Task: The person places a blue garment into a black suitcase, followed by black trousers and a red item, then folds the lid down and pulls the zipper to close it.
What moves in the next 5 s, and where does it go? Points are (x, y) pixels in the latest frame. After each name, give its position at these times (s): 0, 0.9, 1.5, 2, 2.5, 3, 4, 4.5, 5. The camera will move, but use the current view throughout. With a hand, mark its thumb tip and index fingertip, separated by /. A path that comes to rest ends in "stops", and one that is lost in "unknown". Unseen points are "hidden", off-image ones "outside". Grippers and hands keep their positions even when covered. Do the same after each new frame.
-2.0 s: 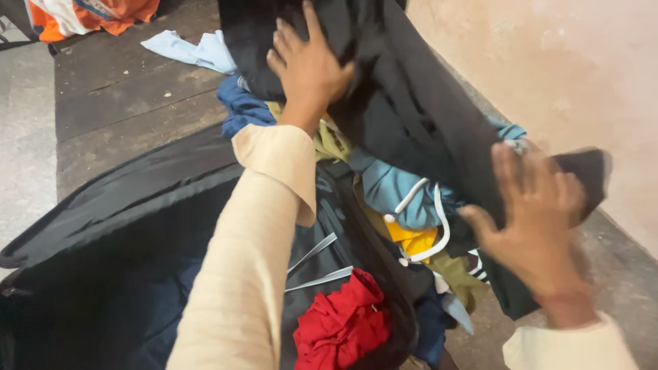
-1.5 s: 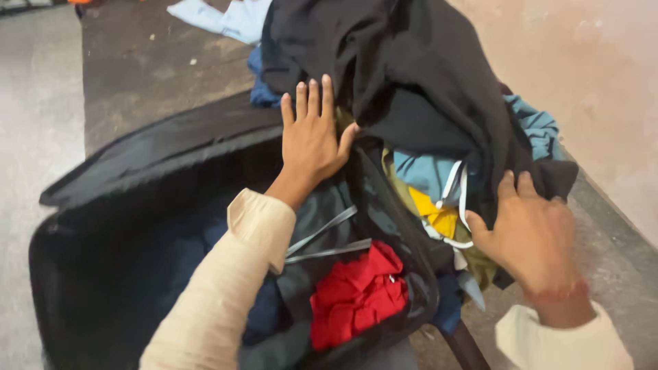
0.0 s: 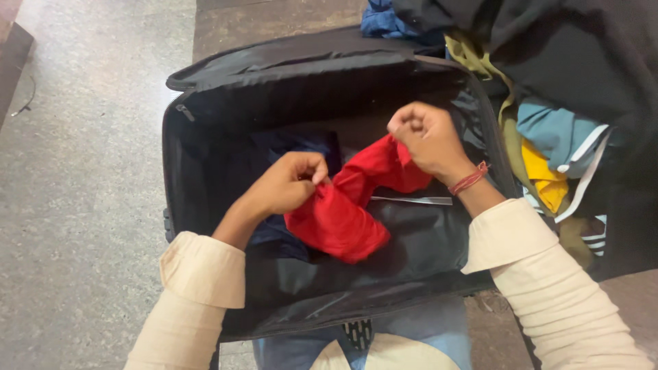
red garment: (350, 200) (336, 152) (520, 125) (534, 117) (589, 101) (632, 113) (589, 201) stops
navy blue garment: (283, 175) (283, 175) (283, 175) (283, 175) (294, 172) (297, 183) (307, 183) (322, 198) (352, 178)
left hand: (310, 189)/(318, 182) (260, 109)/(265, 120) (287, 135)/(310, 137) (325, 164)/(331, 147) (345, 211)/(338, 189) (316, 217)/(298, 196) (305, 194)/(282, 165) (354, 177)/(359, 169) (301, 186)/(264, 164)
right hand: (394, 127)/(396, 129) (385, 153)/(391, 140) (543, 99)/(540, 76) (599, 14)/(629, 5) (500, 170)/(527, 163) (565, 192)/(566, 176) (347, 222)/(343, 188) (367, 196)/(365, 168) (420, 149)/(419, 123)

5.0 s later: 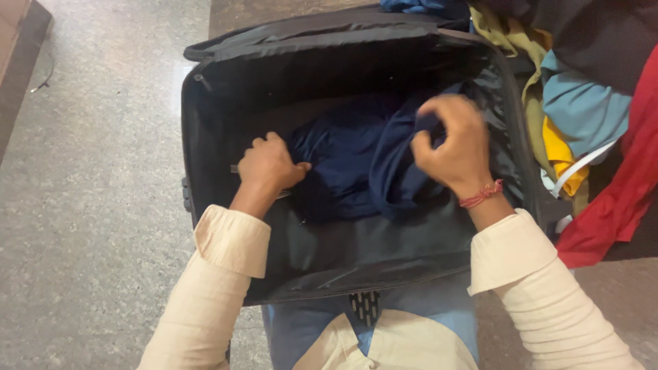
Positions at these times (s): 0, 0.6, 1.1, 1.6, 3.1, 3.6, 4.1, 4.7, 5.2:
black suitcase: (360, 164) (360, 164) (360, 164) (360, 164) (360, 164) (366, 171) (369, 182) (370, 174) (371, 159)
navy blue garment: (360, 159) (366, 152) (401, 150) (387, 157) (623, 91) (633, 27) stops
olive green garment: (517, 46) (517, 46) (517, 46) (517, 46) (517, 46) (506, 36) (498, 29) (497, 49) (514, 54)
left hand: (308, 168)/(271, 144) (301, 135)/(289, 125) (354, 166)/(366, 130) (329, 138)/(320, 122) (582, 316)/(592, 257) (206, 53)/(215, 69) (216, 75)/(227, 79) (222, 84)/(213, 60) (223, 113)/(215, 79)
right hand: (432, 130)/(432, 103) (455, 117)/(459, 90) (365, 201)/(373, 149) (402, 185)/(389, 157) outside (461, 78)/(470, 28) (482, 41)/(496, 18) (491, 11)/(503, 22) outside

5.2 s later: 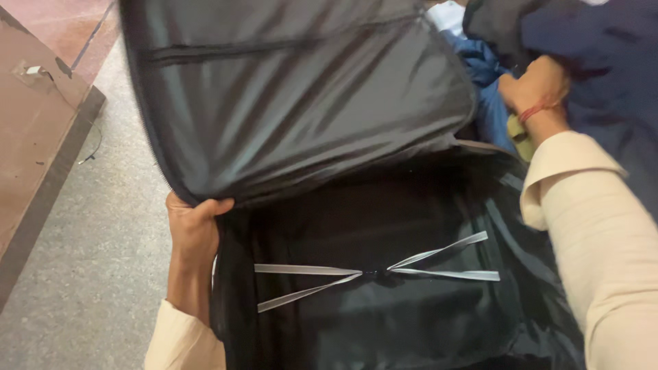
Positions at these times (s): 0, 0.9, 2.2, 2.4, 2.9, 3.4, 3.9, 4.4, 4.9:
black suitcase: (370, 247) (357, 268) (387, 241) (380, 245) (373, 243) (394, 232) (390, 238) (399, 241) (376, 256)
olive green garment: (519, 136) (477, 118) stops
left hand: (226, 201)/(220, 172) (227, 175)/(225, 147) (233, 137)/(241, 133) (197, 158)/(207, 154) (185, 176)/(189, 177) (192, 316)/(195, 309) outside outside outside
right hand: (501, 80)/(523, 78) (474, 155)/(482, 121) (385, 350)/(367, 299) (389, 358)/(371, 297) (490, 281)/(463, 221) (441, 357)/(405, 298) outside/(387, 357) outside outside

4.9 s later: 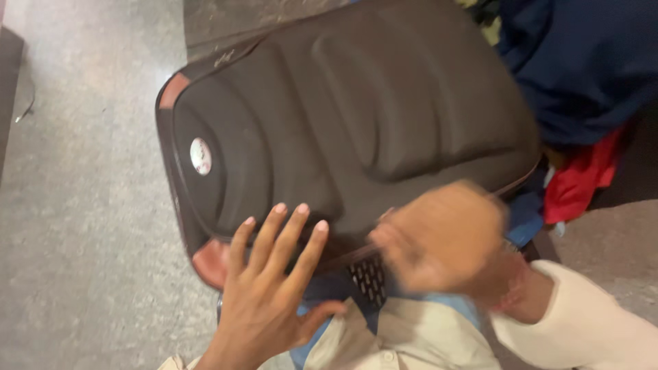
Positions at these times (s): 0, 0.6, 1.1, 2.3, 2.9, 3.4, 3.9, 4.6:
black suitcase: (344, 139) (315, 127) (305, 120) (296, 134) (316, 139) (309, 151) (317, 123) (317, 109)
left hand: (320, 287)/(314, 237) (292, 224)/(279, 194) (375, 188)/(361, 119) (374, 207)/(354, 147) (384, 145)/(367, 108) (392, 40)/(359, 13) (393, 37)/outside (391, 33)/outside
right hand: (380, 231)/(390, 224) (458, 213)/(484, 160) (505, 171)/(512, 141) outside (397, 24)/outside (419, 17)/(390, 13) (427, 12)/(408, 5) outside

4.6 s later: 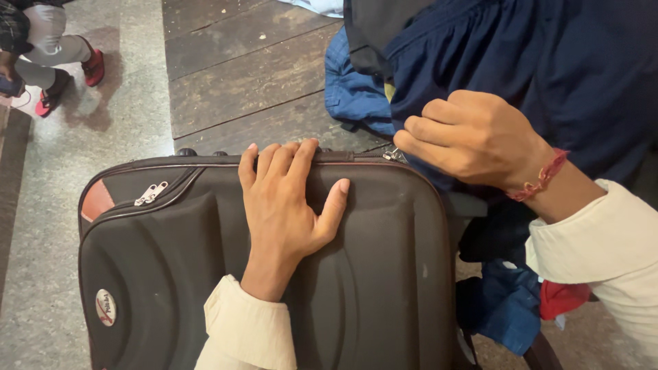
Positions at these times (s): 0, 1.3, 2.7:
black suitcase: (267, 277) (271, 280) (258, 290)
left hand: (344, 183)/(311, 142) (333, 136)/(310, 133) outside/(336, 329)
right hand: (414, 143)/(402, 135) (483, 238)/(457, 228) (489, 332)/(478, 322)

